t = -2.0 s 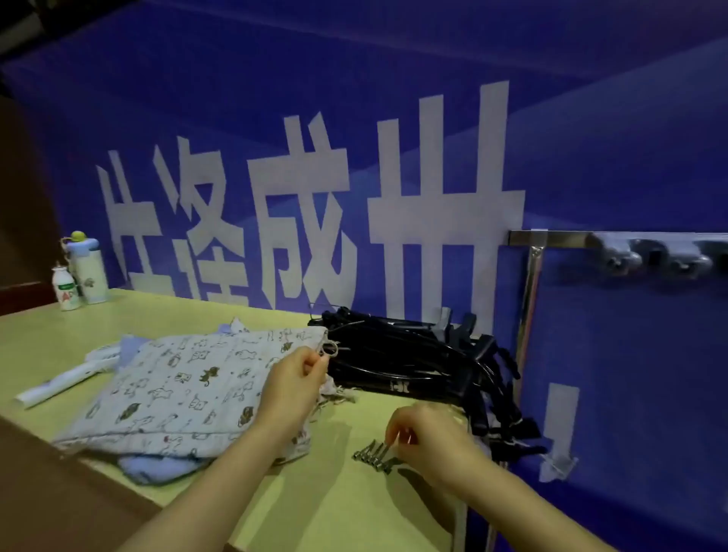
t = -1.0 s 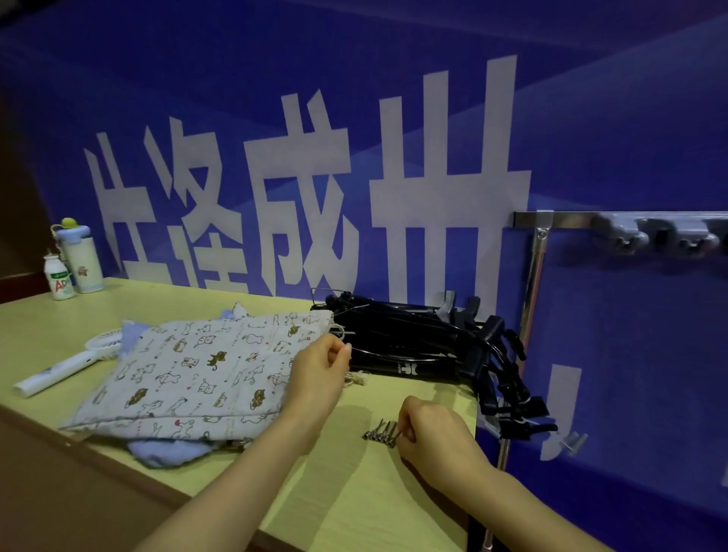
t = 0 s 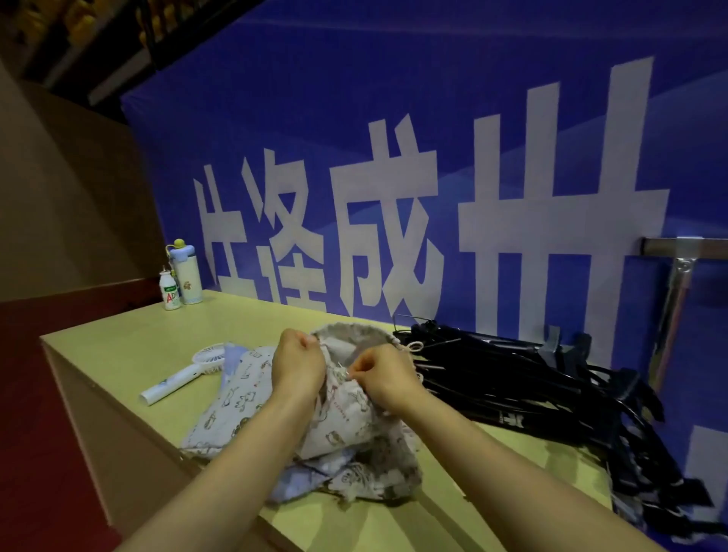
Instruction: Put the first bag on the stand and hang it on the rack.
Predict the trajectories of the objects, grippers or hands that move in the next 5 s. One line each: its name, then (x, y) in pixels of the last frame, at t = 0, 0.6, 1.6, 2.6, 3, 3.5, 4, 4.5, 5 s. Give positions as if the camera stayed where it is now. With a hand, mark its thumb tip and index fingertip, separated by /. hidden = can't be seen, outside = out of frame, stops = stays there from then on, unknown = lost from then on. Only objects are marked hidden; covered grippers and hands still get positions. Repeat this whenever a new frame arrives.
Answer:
white cat-print drawstring bag: (324, 404) (340, 386) (357, 393) (362, 390) (334, 407) (339, 378) (322, 354) (345, 366) (365, 351)
black T-handle air pump: (512, 364) (512, 364) (497, 342) (452, 336) (408, 322) (333, 282) (314, 255) (339, 251) (372, 236)
left hand: (303, 334)/(312, 342) (315, 289)/(323, 297) (344, 316)/(353, 327) (375, 281)/(379, 290) (399, 358)/(393, 331) (348, 299)/(327, 295) (333, 234)/(316, 245) (336, 181)/(343, 233) (389, 170)/(372, 208)
right hand: (355, 371)/(354, 384) (395, 311)/(387, 316) (507, 346)/(510, 336) (449, 337)/(440, 328) (397, 325)/(393, 313) (390, 359)/(401, 343) (369, 239)/(354, 244) (380, 219)/(367, 222) (458, 119)/(435, 118)

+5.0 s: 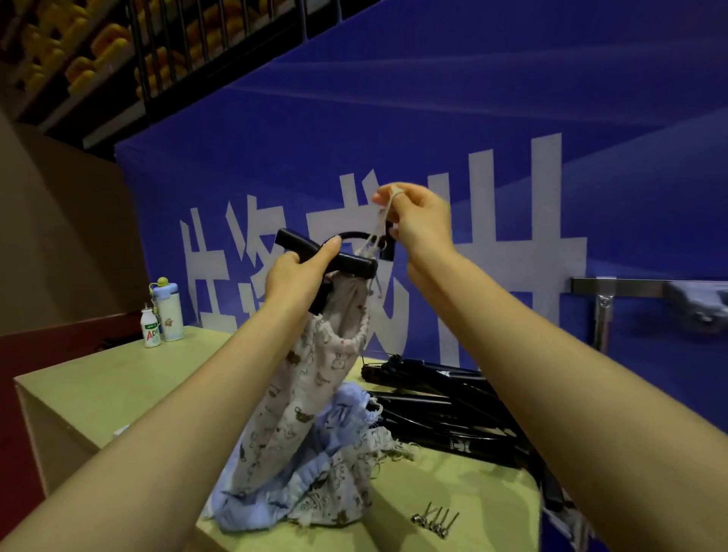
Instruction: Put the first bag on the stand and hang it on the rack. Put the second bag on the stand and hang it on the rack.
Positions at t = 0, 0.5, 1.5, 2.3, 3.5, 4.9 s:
white cat-print drawstring bag: (301, 387) (500, 357) (727, 503) (714, 509) (676, 487) (676, 487)
pale blue floral drawstring bag: (279, 489) (279, 489) (279, 489) (279, 489) (279, 489) (229, 471)
black T-handle air pump: (318, 290) (520, 217) (694, 400) (685, 428) (647, 440) (647, 440)
small metal inflation needle: hidden hidden hidden hidden (449, 529) (400, 500)
left hand: (339, 233)/(330, 260) (557, 114)/(513, 168) (706, 332)/(641, 364) (655, 384)/(664, 398) (415, 471)/(407, 487) (310, 482)/(286, 463)
right hand: (394, 192)/(376, 192) (663, 29)/(630, 32) outside outside/(717, 313) (434, 507)/(466, 521) (406, 457)/(408, 475)

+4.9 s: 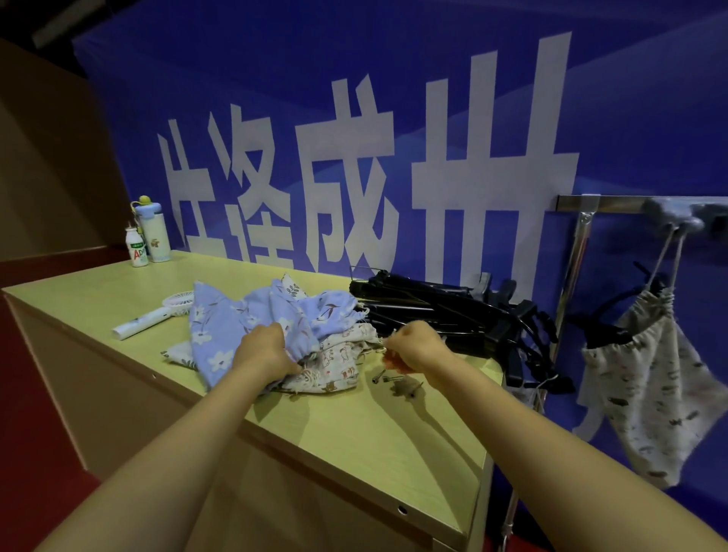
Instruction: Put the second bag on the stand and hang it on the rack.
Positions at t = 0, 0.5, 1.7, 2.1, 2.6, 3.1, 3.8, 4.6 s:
pale blue floral drawstring bag: (227, 336) (233, 345) (294, 293) (318, 290) (291, 290) (289, 283) (301, 278) (301, 280)
black T-handle air pump: (438, 299) (438, 299) (438, 299) (440, 290) (426, 236) (388, 255) (353, 242) (325, 202)
left hand: (301, 363)/(278, 349) (238, 288)/(243, 302) (301, 228)/(300, 248) (330, 227)/(324, 246) (295, 220)/(288, 241) (286, 212)/(290, 226) (343, 213)/(341, 229) (322, 217)/(315, 205)
right hand: (388, 342)/(388, 354) (259, 344)/(256, 346) (376, 257)/(378, 264) (442, 303)/(446, 301) (422, 248)/(435, 243) (407, 286)/(410, 255) (358, 272)/(352, 250) (322, 252)/(336, 246)

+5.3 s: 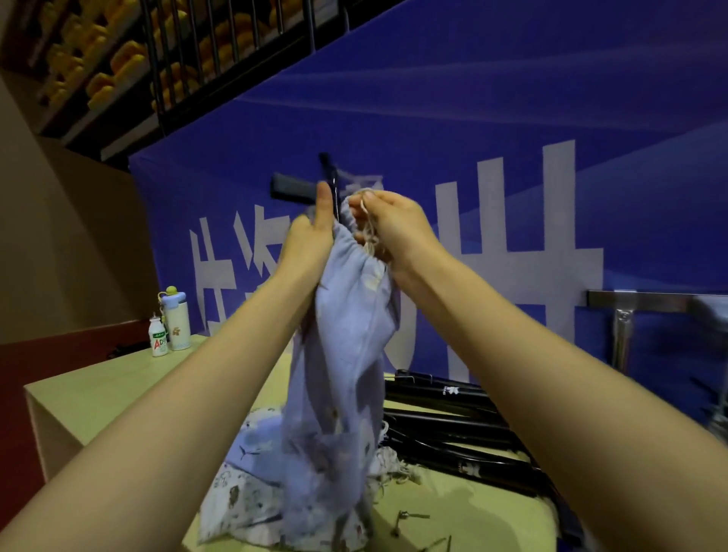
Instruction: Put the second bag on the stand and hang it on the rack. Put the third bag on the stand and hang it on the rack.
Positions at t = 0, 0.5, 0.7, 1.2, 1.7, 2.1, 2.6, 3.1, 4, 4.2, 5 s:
pale blue floral drawstring bag: (339, 364) (514, 380) (670, 456) outside outside outside outside stops
periwinkle daisy-print drawstring bag: (259, 450) (259, 450) (259, 450) (259, 450) (259, 450) (259, 450) (259, 450) (259, 450) (259, 450) (259, 450) (288, 447)
black T-handle air pump: (318, 216) (501, 172) (695, 244) outside outside outside outside outside stops
small metal inflation needle: outside outside outside outside outside outside outside outside outside (440, 547) (395, 440)
left hand: (326, 183)/(336, 239) (475, 120)/(478, 185) (653, 193)/(637, 250) outside outside outside outside (641, 350)/(659, 391) (369, 480)/(353, 522) (350, 470)/(338, 509) (366, 427)/(352, 443)
right hand: (362, 199)/(345, 209) (587, 158)/(571, 176) outside outside outside outside outside (705, 340)/(713, 359) (440, 551)/(460, 550) (443, 541)/(455, 536) (406, 430)/(404, 443)

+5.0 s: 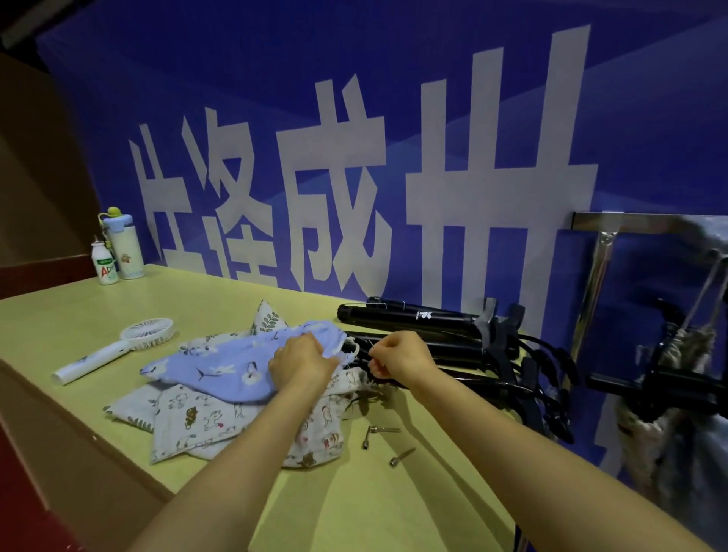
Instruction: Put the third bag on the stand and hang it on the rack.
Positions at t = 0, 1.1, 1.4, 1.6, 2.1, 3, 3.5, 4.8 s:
periwinkle daisy-print drawstring bag: (245, 364) (266, 343) (276, 353) (277, 359) (267, 359) (272, 368) (265, 369) (245, 347)
black T-handle air pump: (455, 387) (455, 387) (455, 387) (455, 387) (435, 374) (444, 314) (424, 308) (375, 309)
left hand: (334, 348)/(318, 363) (256, 269)/(267, 294) (266, 289)/(279, 310) (267, 317)/(290, 296) (304, 316)/(291, 320) (333, 293)/(321, 314) (265, 290)/(279, 289) (332, 302)/(347, 291)
right hand: (376, 351)/(373, 363) (291, 313)/(286, 328) (388, 327)/(392, 328) (388, 369)/(406, 362) (403, 378)/(410, 366) (414, 310)/(426, 295) (398, 309)/(405, 286) (352, 314)/(344, 293)

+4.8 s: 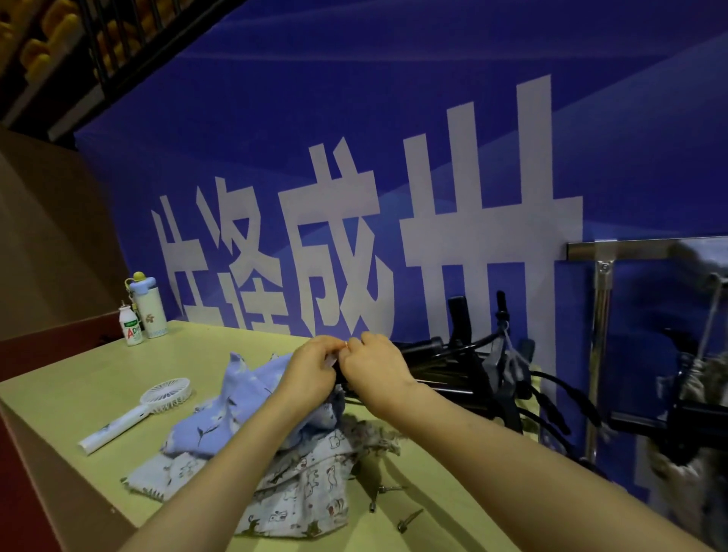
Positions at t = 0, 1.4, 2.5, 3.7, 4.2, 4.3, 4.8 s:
periwinkle daisy-print drawstring bag: (256, 404) (277, 402) (274, 401) (305, 397) (305, 400) (308, 401) (297, 402)
black T-handle air pump: (370, 364) (261, 302) (253, 305) (272, 304) (274, 304) (273, 301) (262, 307)
left hand: (331, 358)/(346, 345) (275, 323)/(268, 319) (296, 284)/(278, 280) (298, 293)/(288, 282) (290, 280)/(281, 272) (290, 278)/(279, 270) (274, 282)/(263, 276)
right hand: (352, 368)/(344, 346) (317, 328)/(309, 337) (297, 316)/(281, 298) (320, 359)/(322, 354) (336, 372)/(340, 370) (333, 374)/(328, 370) (353, 396)/(350, 404)

